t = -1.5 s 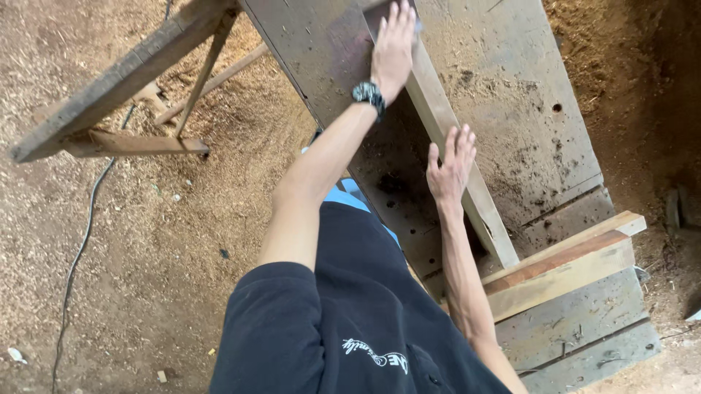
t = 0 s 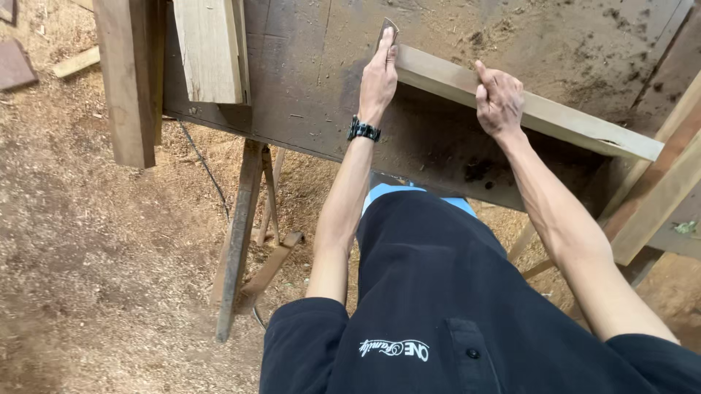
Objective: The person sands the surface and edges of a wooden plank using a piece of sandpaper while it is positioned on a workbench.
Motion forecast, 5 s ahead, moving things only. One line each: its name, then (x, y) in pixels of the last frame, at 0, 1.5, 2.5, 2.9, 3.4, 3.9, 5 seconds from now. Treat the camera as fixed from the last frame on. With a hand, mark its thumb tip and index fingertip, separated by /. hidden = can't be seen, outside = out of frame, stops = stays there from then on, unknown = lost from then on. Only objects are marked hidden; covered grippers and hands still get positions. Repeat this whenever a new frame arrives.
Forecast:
dark brown sandpaper piece: (389, 32) (371, 50) (363, 50) (361, 55) (396, 81) (544, 119) (595, 182)
left hand: (392, 53)/(387, 31) (387, 60)/(379, 36) (380, 57)/(372, 33) (378, 57)/(368, 36) (411, 92)/(411, 68) (547, 142)/(560, 125) (465, 85)/(467, 53)
right hand: (482, 92)/(478, 69) (471, 89)/(466, 68) (463, 87)/(459, 67) (467, 93)/(460, 72) (461, 97)/(466, 73) (548, 178)/(573, 161) (584, 182)/(598, 180)

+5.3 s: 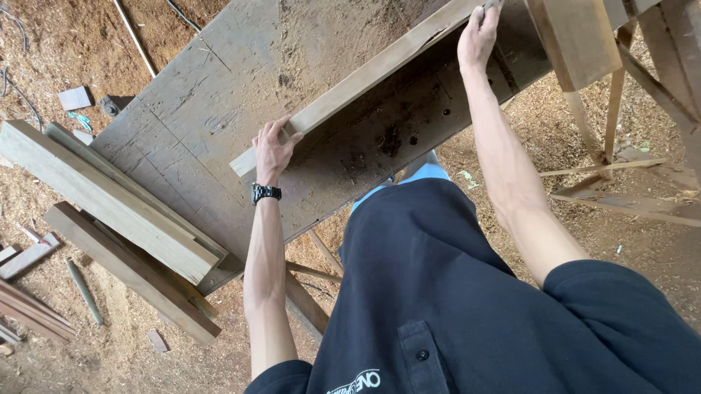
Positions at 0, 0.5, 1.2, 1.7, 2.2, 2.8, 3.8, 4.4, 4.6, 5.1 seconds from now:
dark brown sandpaper piece: (490, 8) (445, 25) (497, 3) (453, 22) (435, 40) (494, 2) outside outside outside outside
left hand: (303, 137)/(287, 117) (306, 131)/(290, 112) (305, 134)/(289, 116) (306, 132)/(289, 115) (305, 132)/(291, 115) (305, 134)/(290, 118) (302, 139)/(286, 123) (296, 143)/(281, 127) (309, 122)/(303, 90) (425, 69)/(437, 41)
right hand: (481, 5)/outside (432, 36)/(447, 15) outside (438, 31)/(459, 13) (417, 44)/(439, 29) (482, 2)/outside (473, 11)/outside outside (487, 7)/outside (478, 26)/(481, 0)

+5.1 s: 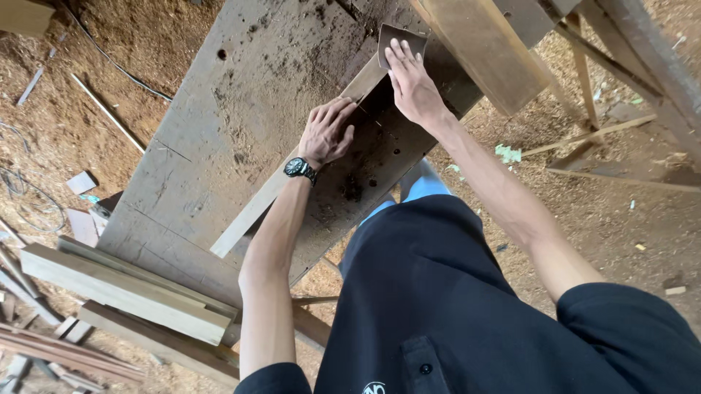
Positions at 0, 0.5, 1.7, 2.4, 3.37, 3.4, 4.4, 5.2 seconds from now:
dark brown sandpaper piece: (401, 47) (398, 50) (395, 47) (375, 35) (394, 50) (395, 53) (384, 41) (401, 79)
right hand: (392, 74)/(389, 51) (386, 78)/(382, 52) (402, 69)/(399, 51) (383, 53)/(377, 35) (395, 78)/(390, 56) (399, 82)/(394, 61) (385, 63)/(381, 44) (410, 96)/(402, 85)

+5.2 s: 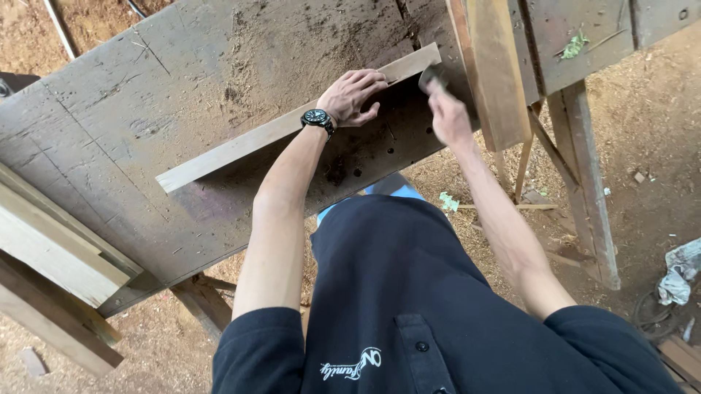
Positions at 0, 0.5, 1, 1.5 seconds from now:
dark brown sandpaper piece: (433, 80) (446, 97) (341, 91) (249, 131)
left hand: (376, 105)/(384, 85) (289, 138)/(273, 117) (315, 231)/(314, 225) (324, 253)/(326, 247)
right hand: (435, 99)/(431, 86) (456, 98)/(455, 90) (362, 106)/(341, 109) (278, 139)/(255, 146)

